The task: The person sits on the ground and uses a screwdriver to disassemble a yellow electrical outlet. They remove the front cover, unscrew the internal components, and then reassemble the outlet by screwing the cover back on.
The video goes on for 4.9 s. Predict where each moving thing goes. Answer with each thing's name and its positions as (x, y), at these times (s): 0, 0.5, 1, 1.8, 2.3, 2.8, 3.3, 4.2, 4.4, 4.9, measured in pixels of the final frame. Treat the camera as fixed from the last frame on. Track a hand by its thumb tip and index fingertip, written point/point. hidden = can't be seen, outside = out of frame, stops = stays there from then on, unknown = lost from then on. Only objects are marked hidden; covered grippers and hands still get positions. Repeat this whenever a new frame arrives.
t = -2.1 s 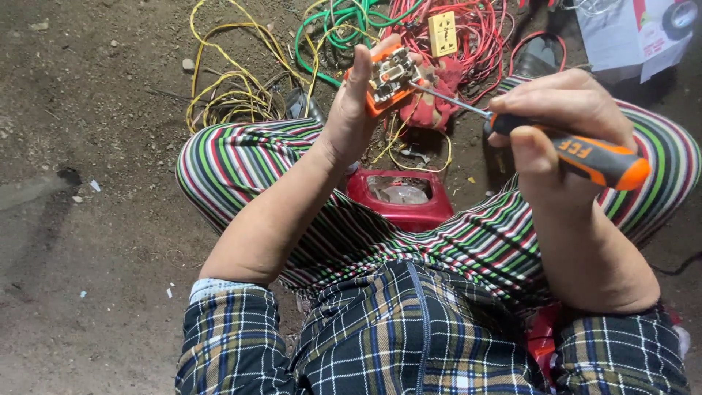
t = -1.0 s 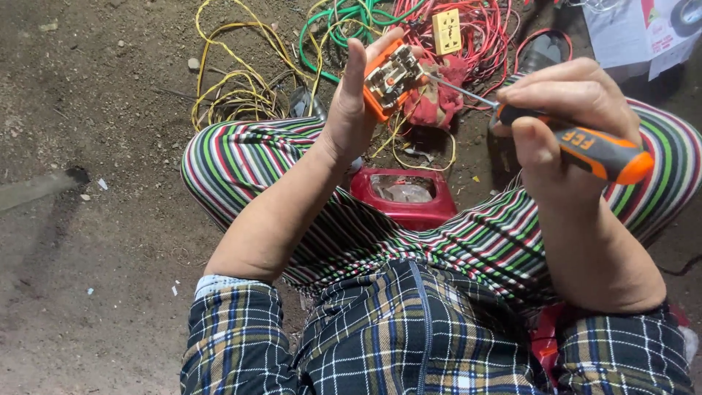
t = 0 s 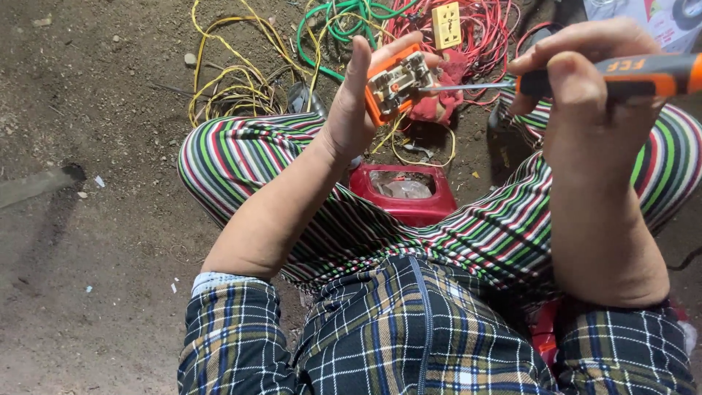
orange electrical outlet with exposed internals: (397, 84) (393, 94) (383, 78) (389, 83) (389, 84) (397, 95) (409, 105) (418, 106) stops
orange and gray screwdriver: (548, 83) (560, 69) (552, 50) (556, 41) (555, 40) (601, 49) (566, 61) (512, 138) (548, 98) (551, 98)
left hand: (351, 51)/(419, 34) (331, 49)/(434, 47) (319, 41)/(409, 28) (330, 45)/(418, 33) (316, 47)/(419, 28) (340, 59)/(425, 42) (374, 78)/(437, 53) (397, 99)/(426, 59) (383, 86)/(436, 64) (387, 87)/(436, 63)
right hand: (562, 58)/(553, 48) (605, 26)/(586, 29) (572, 34)/(573, 6) (587, 29)/(587, 9) (587, 19)/(590, 6) (651, 26)/(631, 29) (595, 38)/(593, 30) (471, 125)/(510, 113) (509, 99)/(541, 71) (510, 92)/(542, 69)

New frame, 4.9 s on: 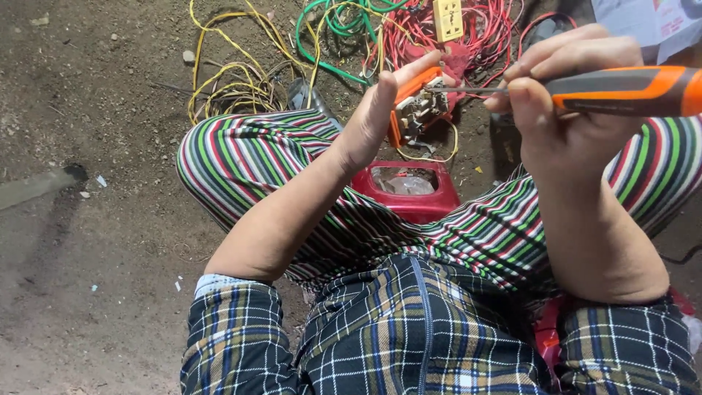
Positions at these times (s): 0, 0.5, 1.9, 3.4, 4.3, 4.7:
orange and gray screwdriver: (557, 92) (525, 113) (575, 82) (551, 109) (558, 88) (559, 89)
left hand: (385, 82)/(437, 55) (401, 95)/(440, 57) (359, 70)/(444, 57) (349, 61)/(443, 53) (368, 62)/(442, 57) (369, 55)/(442, 58)
right hand: (514, 86)/(548, 61) (473, 106)/(514, 90) (586, 74)/(590, 55) (517, 116)/(550, 75) (552, 88)/(570, 55) (549, 71)/(567, 56)

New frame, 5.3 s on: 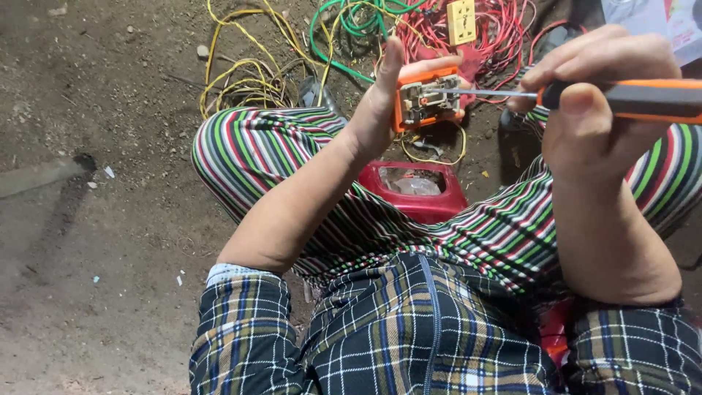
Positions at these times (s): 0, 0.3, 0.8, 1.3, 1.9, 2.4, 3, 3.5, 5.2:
orange electrical outlet with exposed internals: (428, 99) (428, 101) (432, 106) (433, 103) (433, 98) (432, 93) (434, 94) (434, 100) (420, 85)
orange and gray screwdriver: (564, 97) (558, 101) (553, 122) (536, 141) (522, 141) (557, 110) (559, 106) (569, 82) (680, 28)
left hand: (385, 50)/(460, 59) (384, 50)/(459, 59) (397, 53)/(463, 67) (407, 57)/(458, 64) (409, 56)/(455, 62) (401, 56)/(460, 48) (407, 59)/(459, 47) (401, 54)/(471, 57) (386, 47)/(443, 45)
right hand: (581, 86)/(577, 58) (563, 98)/(565, 66) (516, 119)/(521, 106) (493, 139)/(505, 124) (479, 137)/(492, 125) (558, 101)/(560, 81) (580, 105)/(574, 78) (615, 59)/(591, 55) outside

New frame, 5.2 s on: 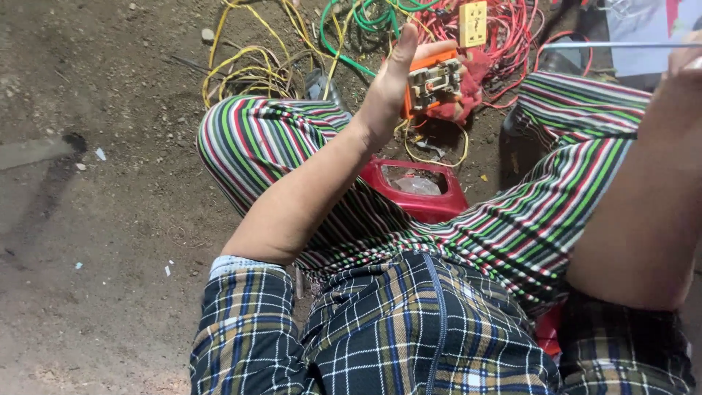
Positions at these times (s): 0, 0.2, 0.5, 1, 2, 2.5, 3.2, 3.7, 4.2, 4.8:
orange electrical outlet with exposed internals: (433, 83) (435, 76) (433, 87) (436, 87) (426, 64) (427, 78) (459, 63) (438, 57) (445, 72) (441, 73)
orange and gray screwdriver: (675, 45) (645, 65) (583, 95) (562, 114) (514, 150) (566, 106) (650, 130) outside (672, 108) (645, 133)
left hand: (405, 42)/(455, 47) (394, 33)/(458, 39) (392, 36)/(463, 43) (393, 34)/(464, 45) (394, 24)/(435, 19) (391, 33)/(440, 30) (409, 24)/(475, 3) (385, 13)/(469, 7) (388, 22)/(484, 14) (378, 12)/(491, 27)
right hand: (700, 63)/outside outside/(670, 49) (623, 71)/(606, 65) (572, 108)/(569, 85) (473, 136)/(484, 129) (548, 98)/(543, 87) (657, 124)/(638, 94) outside (700, 105)/(692, 66) (618, 122)/(613, 97)

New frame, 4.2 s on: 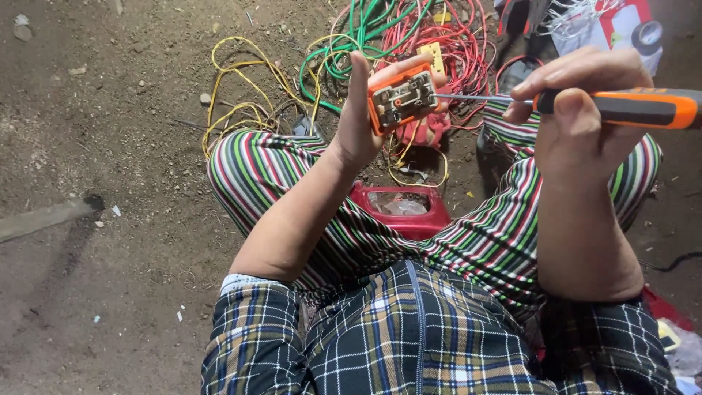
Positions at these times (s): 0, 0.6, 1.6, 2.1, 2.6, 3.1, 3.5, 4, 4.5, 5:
orange electrical outlet with exposed internals: (401, 98) (400, 100) (411, 110) (413, 112) (413, 113) (413, 105) (410, 106) (413, 110) (413, 108) (388, 97)
orange and gray screwdriver: (559, 103) (543, 122) (560, 102) (553, 115) (539, 112) (483, 136) (486, 131) (553, 79) (569, 68) (544, 69)
left hand: (349, 63)/(428, 54) (344, 58)/(434, 63) (358, 69)/(442, 70) (374, 78)/(439, 67) (395, 85)/(436, 73) (394, 84)/(422, 67) (385, 79)/(427, 67) (368, 70)/(439, 68) (371, 68)/(440, 74) (349, 57)/(406, 69)
right hand: (573, 98)/(566, 72) (520, 115)/(518, 100) (568, 95)/(561, 73) (527, 101)/(534, 90) (507, 99)/(505, 97) (452, 127)/(458, 121) (459, 118)/(463, 113) (573, 52)/(570, 47) (608, 32)/(597, 29) (678, 28)/(648, 53)

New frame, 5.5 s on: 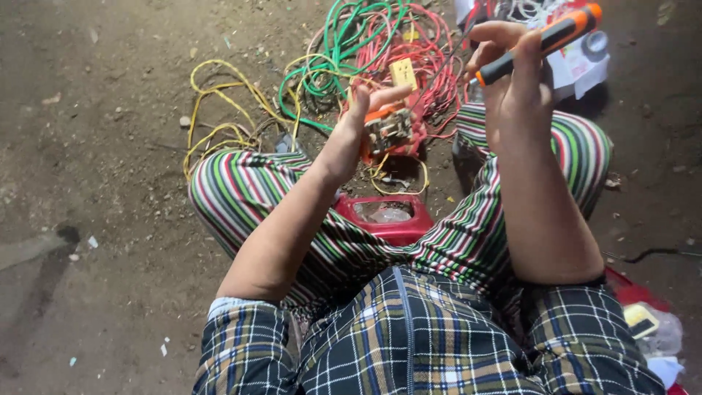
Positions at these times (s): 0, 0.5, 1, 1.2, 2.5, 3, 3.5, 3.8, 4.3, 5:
orange electrical outlet with exposed internals: (387, 129) (396, 152) (399, 156) (398, 155) (392, 144) (384, 125) (374, 116) (375, 121) (369, 125) (384, 125)
orange and gray screwdriver: (490, 74) (519, 63) (523, 68) (525, 72) (525, 70) (517, 91) (506, 75) (500, 76) (493, 74) (484, 73)
left hand: (358, 88)/(411, 88) (377, 109)/(419, 130) (383, 119)/(421, 135) (382, 120)/(419, 136) (371, 106)/(417, 121) (350, 96)/(403, 89) (341, 96)/(382, 76) (348, 99)/(391, 89) (350, 100)/(388, 94) (368, 109)/(384, 71)
right hand: (539, 41)/(483, 35) (568, 34)/(525, 50) (574, 38)/(527, 58) (558, 45)/(530, 58) (570, 73)/(550, 27) (551, 90)/(556, 67) (534, 79)/(538, 55) (519, 83)/(532, 63) (514, 87)/(518, 61) (487, 78)/(475, 61)

